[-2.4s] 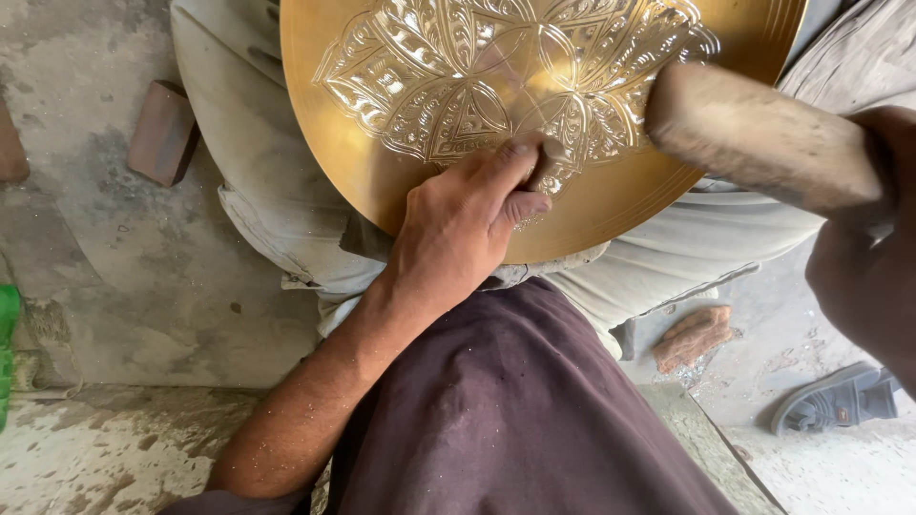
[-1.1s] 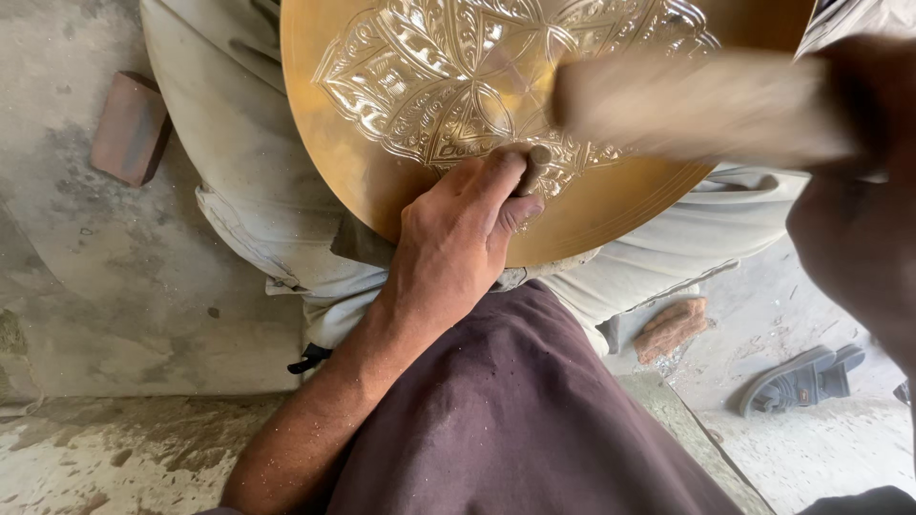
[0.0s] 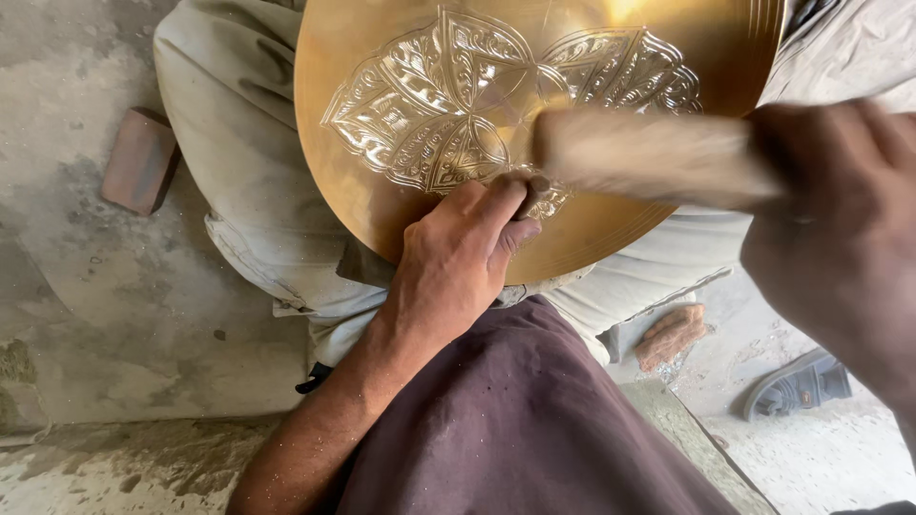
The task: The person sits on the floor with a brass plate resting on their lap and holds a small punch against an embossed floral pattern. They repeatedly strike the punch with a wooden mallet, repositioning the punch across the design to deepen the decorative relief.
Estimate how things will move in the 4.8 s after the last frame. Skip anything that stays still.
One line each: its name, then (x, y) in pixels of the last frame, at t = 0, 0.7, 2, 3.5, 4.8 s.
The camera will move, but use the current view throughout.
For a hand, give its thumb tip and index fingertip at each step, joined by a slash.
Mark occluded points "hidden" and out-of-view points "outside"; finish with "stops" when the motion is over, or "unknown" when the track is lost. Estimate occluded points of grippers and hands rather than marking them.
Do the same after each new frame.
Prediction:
wooden mallet stick: (723, 162) (734, 161) (770, 233) (790, 179) (740, 181)
small metal punch: (530, 196) (528, 195) (510, 200) (506, 210) (494, 204)
left hand: (536, 225)/(527, 187) (531, 226)/(525, 182) (522, 229)/(518, 176) (521, 238)/(506, 204) (519, 237)/(489, 215)
right hand: (766, 168)/(775, 121) (756, 189)/(744, 141) (710, 285)/(783, 256) (753, 228)/(773, 178) (754, 209)/(785, 139)

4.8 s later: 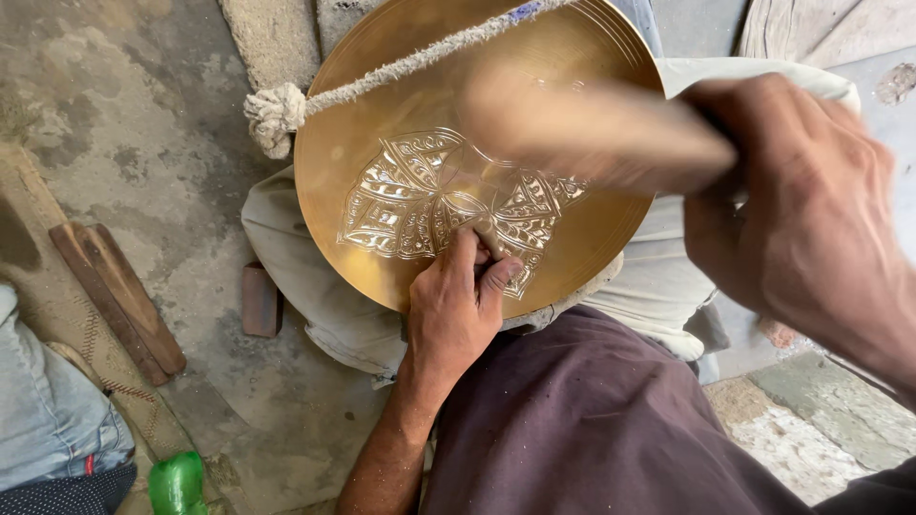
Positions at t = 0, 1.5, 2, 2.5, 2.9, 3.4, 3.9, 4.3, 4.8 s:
wooden mallet stick: (673, 146) (632, 173) (710, 171) (687, 296) (686, 265) (663, 197) (602, 171) (610, 187) (681, 159)
small metal punch: (490, 240) (469, 258) (503, 240) (562, 269) (546, 248) (440, 251) (460, 254) (470, 247) (483, 239)
left hand: (519, 259)/(491, 250) (500, 252)/(473, 245) (516, 262)/(499, 236) (534, 251)/(563, 259) (521, 260)/(553, 234) (470, 255)/(445, 251) (486, 256)/(461, 247) (488, 252)/(463, 237) (500, 255)/(478, 231)
right hand: (698, 163)/(693, 97) (684, 162)/(631, 110) (720, 199)/(723, 142) (692, 300)/(710, 267) (713, 263)/(714, 239) (694, 198)/(669, 146) (654, 167)/(619, 134) (667, 178)/(617, 124) (695, 191)/(685, 129)

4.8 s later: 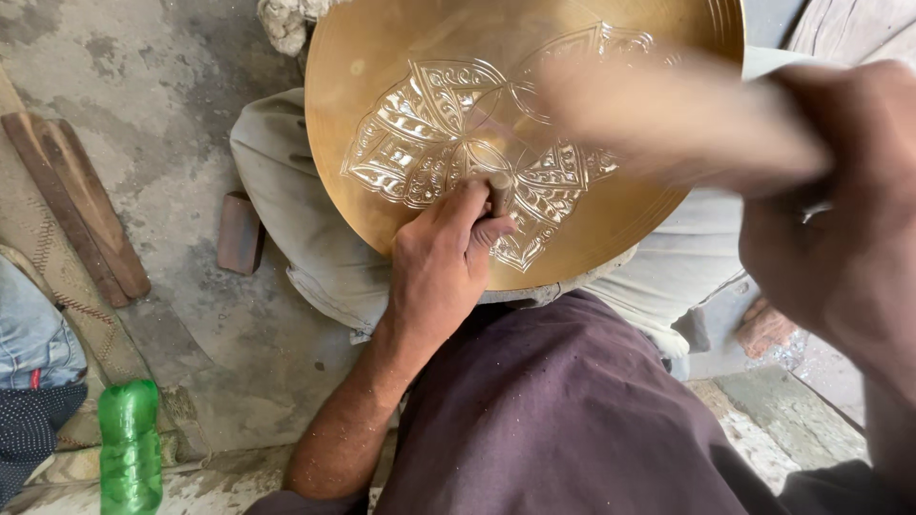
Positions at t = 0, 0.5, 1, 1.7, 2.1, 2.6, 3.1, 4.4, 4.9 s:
wooden mallet stick: (744, 136) (763, 251) (790, 249) (767, 220) (795, 202) (859, 78) (850, 82) (790, 113) (803, 145)
small metal punch: (499, 196) (558, 224) (479, 233) (396, 319) (527, 195) (550, 183) (559, 182) (538, 186) (534, 191)
left hand: (515, 217)/(496, 186) (521, 228)/(577, 204) (507, 243)/(492, 224) (432, 325)/(403, 307) (554, 227)/(530, 203) (553, 206)/(548, 181) (560, 216)/(555, 178) (559, 213)/(543, 182) (558, 217)/(538, 187)
right hand: (750, 176)/(760, 101) (713, 269)/(723, 248) (753, 287)/(798, 250) (710, 243)/(748, 217) (727, 245)/(773, 197) (765, 179)/(841, 90) (789, 171)/(855, 98) (779, 172)/(820, 73) (821, 140)/(803, 80)

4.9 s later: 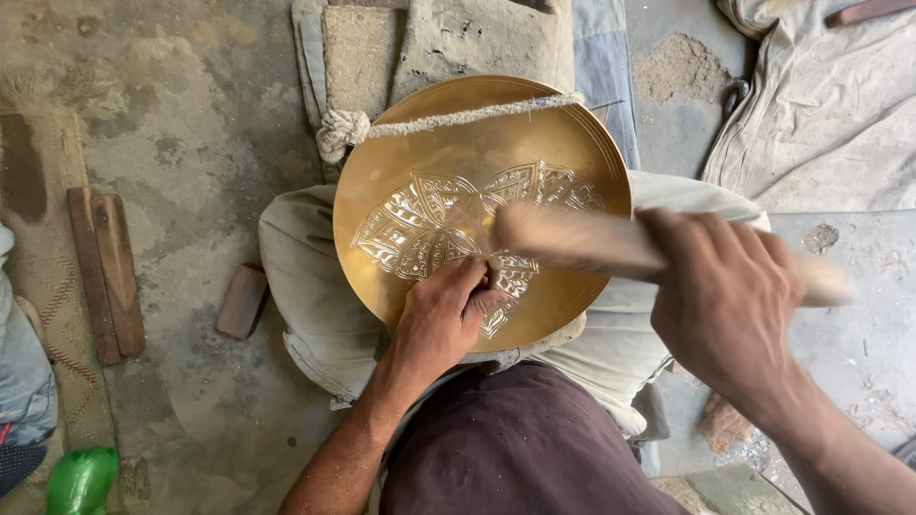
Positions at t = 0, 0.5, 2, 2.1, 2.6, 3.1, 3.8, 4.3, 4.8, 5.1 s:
wooden mallet stick: (666, 253) (651, 238) (644, 238) (650, 204) (656, 247) (643, 194) (630, 203) (638, 195) (639, 218) (630, 231)
small metal punch: (490, 275) (493, 274) (482, 272) (482, 270) (486, 273) (476, 269) (470, 273) (471, 275) (466, 270) (474, 278)
left hand: (507, 295)/(493, 272) (506, 298)/(490, 270) (497, 290)/(481, 272) (497, 290)/(479, 269) (500, 297)/(483, 271) (492, 289)/(474, 267) (487, 291)/(469, 268) (488, 289)/(471, 270) (485, 286)/(467, 270) (492, 292)/(471, 273)
right hand: (677, 251)/(657, 212) (667, 256)/(658, 208) (651, 225)/(628, 200) (648, 238)/(663, 184) (673, 252)/(644, 217) (648, 227)/(662, 163) (631, 223)/(621, 184) (641, 229)/(634, 178) (679, 232)/(658, 184) (630, 238)/(630, 188)

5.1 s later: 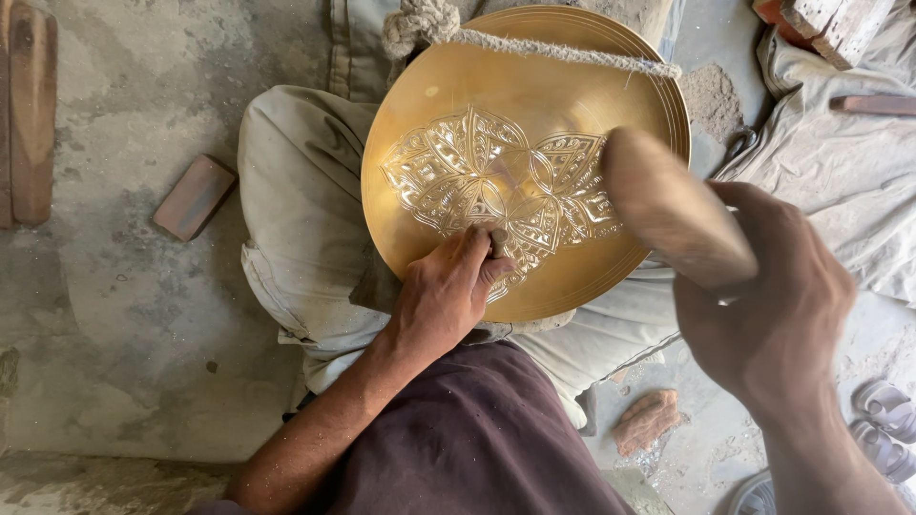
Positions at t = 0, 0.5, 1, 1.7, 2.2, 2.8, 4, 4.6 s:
wooden mallet stick: (701, 236) (690, 243) (670, 245) (672, 317) (640, 363) (644, 386) (651, 389) (649, 398)
small metal punch: (498, 243) (496, 245) (497, 244) (477, 223) (547, 276) (546, 292) (537, 298) (537, 296)
left hand: (513, 263)/(495, 237) (510, 264)/(493, 242) (507, 263)/(495, 236) (496, 242)/(481, 234) (535, 291)/(572, 269) (509, 274)/(556, 289) (518, 274)/(541, 286) (514, 286)/(534, 282)
right hand: (695, 244)/(720, 193) (718, 230)/(693, 203) (681, 247)/(679, 222) (684, 324)/(706, 288) (599, 385)/(626, 385) (596, 386)/(636, 368) (586, 366)/(600, 368) (586, 391)/(603, 381)

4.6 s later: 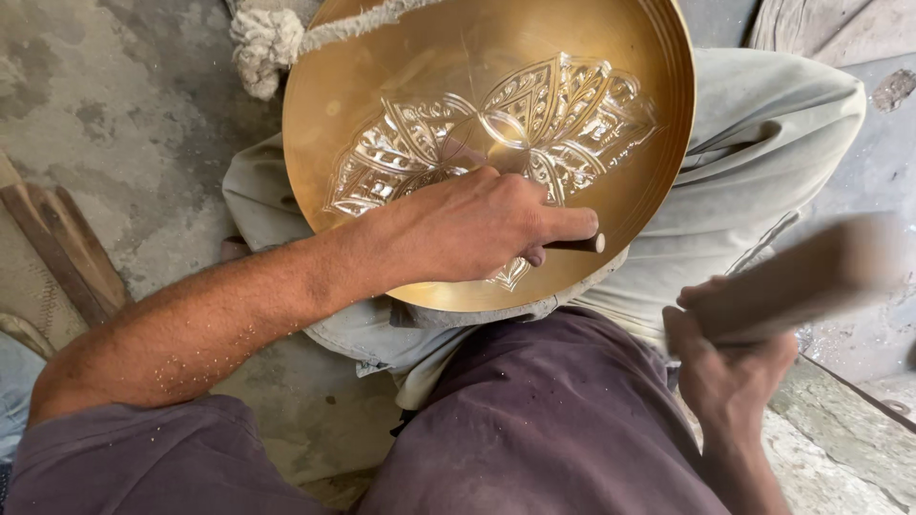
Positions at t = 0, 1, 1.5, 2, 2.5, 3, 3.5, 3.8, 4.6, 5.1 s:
wooden mallet stick: (766, 298) (803, 102) (578, 181) (559, 150) (620, 140) (606, 164) (546, 174) (550, 172) (590, 176) (646, 137)
small metal punch: (572, 243) (457, 256) (471, 249) (469, 241) (485, 244) (487, 242) (489, 239) hidden hidden (504, 228)
left hand: (542, 243)/(563, 229) (496, 238)/(467, 239) (500, 229)/(485, 256) (500, 229)/(473, 236) (512, 231)/(473, 219) (508, 234)/(453, 220) (517, 226)/(484, 227) (524, 214)/(503, 233) (517, 230)/(503, 224) (528, 248)/(516, 247)
right hand: (681, 314)/(699, 296) (810, 148)/(836, 76) (565, 117)/(506, 87) (622, 94)/(564, 78) (667, 108)/(610, 88) (632, 123)/(542, 98) (621, 128)/(556, 90) (633, 119)/(548, 76) (659, 94)/(583, 81) (674, 99)/(616, 61)

